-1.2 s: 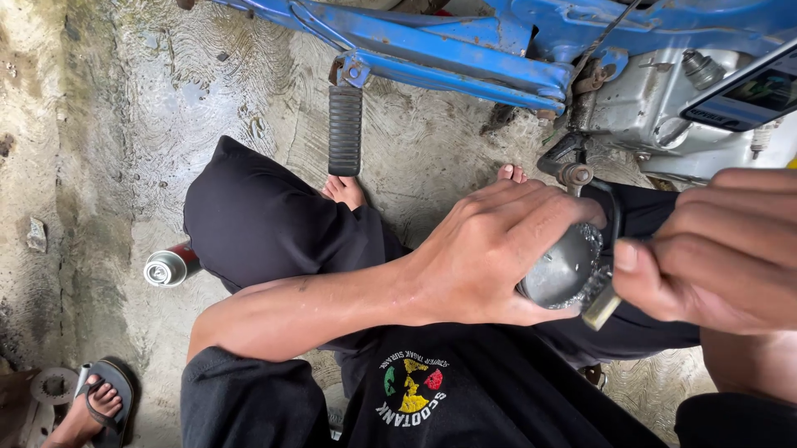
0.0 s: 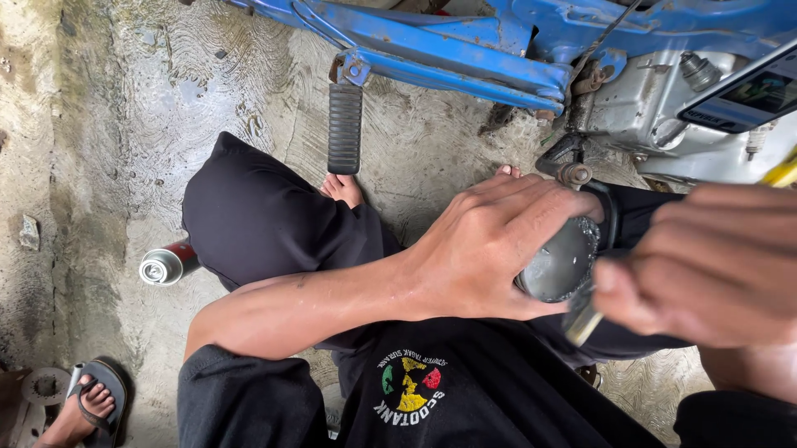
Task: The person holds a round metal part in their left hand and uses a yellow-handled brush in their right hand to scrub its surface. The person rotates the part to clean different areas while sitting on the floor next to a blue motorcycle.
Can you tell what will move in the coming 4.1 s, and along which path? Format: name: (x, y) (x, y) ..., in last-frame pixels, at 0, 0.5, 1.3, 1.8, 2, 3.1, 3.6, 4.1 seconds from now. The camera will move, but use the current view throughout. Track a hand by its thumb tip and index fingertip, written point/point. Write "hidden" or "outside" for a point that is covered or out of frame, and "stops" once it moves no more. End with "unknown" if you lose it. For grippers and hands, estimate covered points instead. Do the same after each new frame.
round silver metal piston: (558, 259) (561, 264) (560, 261) (562, 258) (557, 255) (558, 251) (561, 239) (583, 225)
yellow-handled brush: (587, 317) (602, 299) (611, 290) (595, 311) (586, 313) (592, 299) (607, 271) (635, 254)
left hand: (585, 287)/(593, 212) (590, 292)/(592, 219) (597, 289)/(594, 218) (591, 291)/(597, 213) (591, 288)/(593, 213) (588, 278)/(593, 207) (596, 268)/(588, 196) (619, 250)/(610, 165)
right hand: (602, 260)/(661, 280) (621, 260)/(674, 277) (620, 253)/(668, 266) (612, 261)/(665, 279) (607, 255)/(663, 277) (615, 232)/(672, 267) (627, 220)/(683, 258) (669, 191)/(696, 240)

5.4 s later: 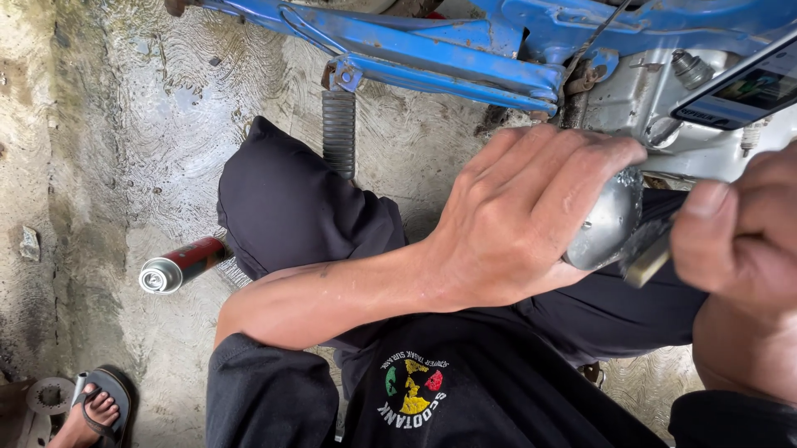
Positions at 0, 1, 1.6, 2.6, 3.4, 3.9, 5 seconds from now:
round silver metal piston: (601, 219) (600, 225) (601, 229) (597, 229) (599, 224) (598, 227) (579, 278)
yellow-handled brush: (648, 259) (631, 283) (648, 269) (608, 301) (620, 287) (646, 265) (615, 324)
left hand: (629, 208)/(634, 150) (646, 246)/(634, 157) (646, 258)/(634, 164) (631, 250)/(635, 164) (639, 252)/(633, 161) (636, 247)/(632, 165) (595, 316)/(627, 249)
right hand: (682, 195)/(723, 247) (677, 213)/(691, 245) (677, 209)/(707, 243) (663, 224)/(708, 264) (673, 208)/(708, 259) (670, 208)/(706, 251) (617, 271)/(659, 282)

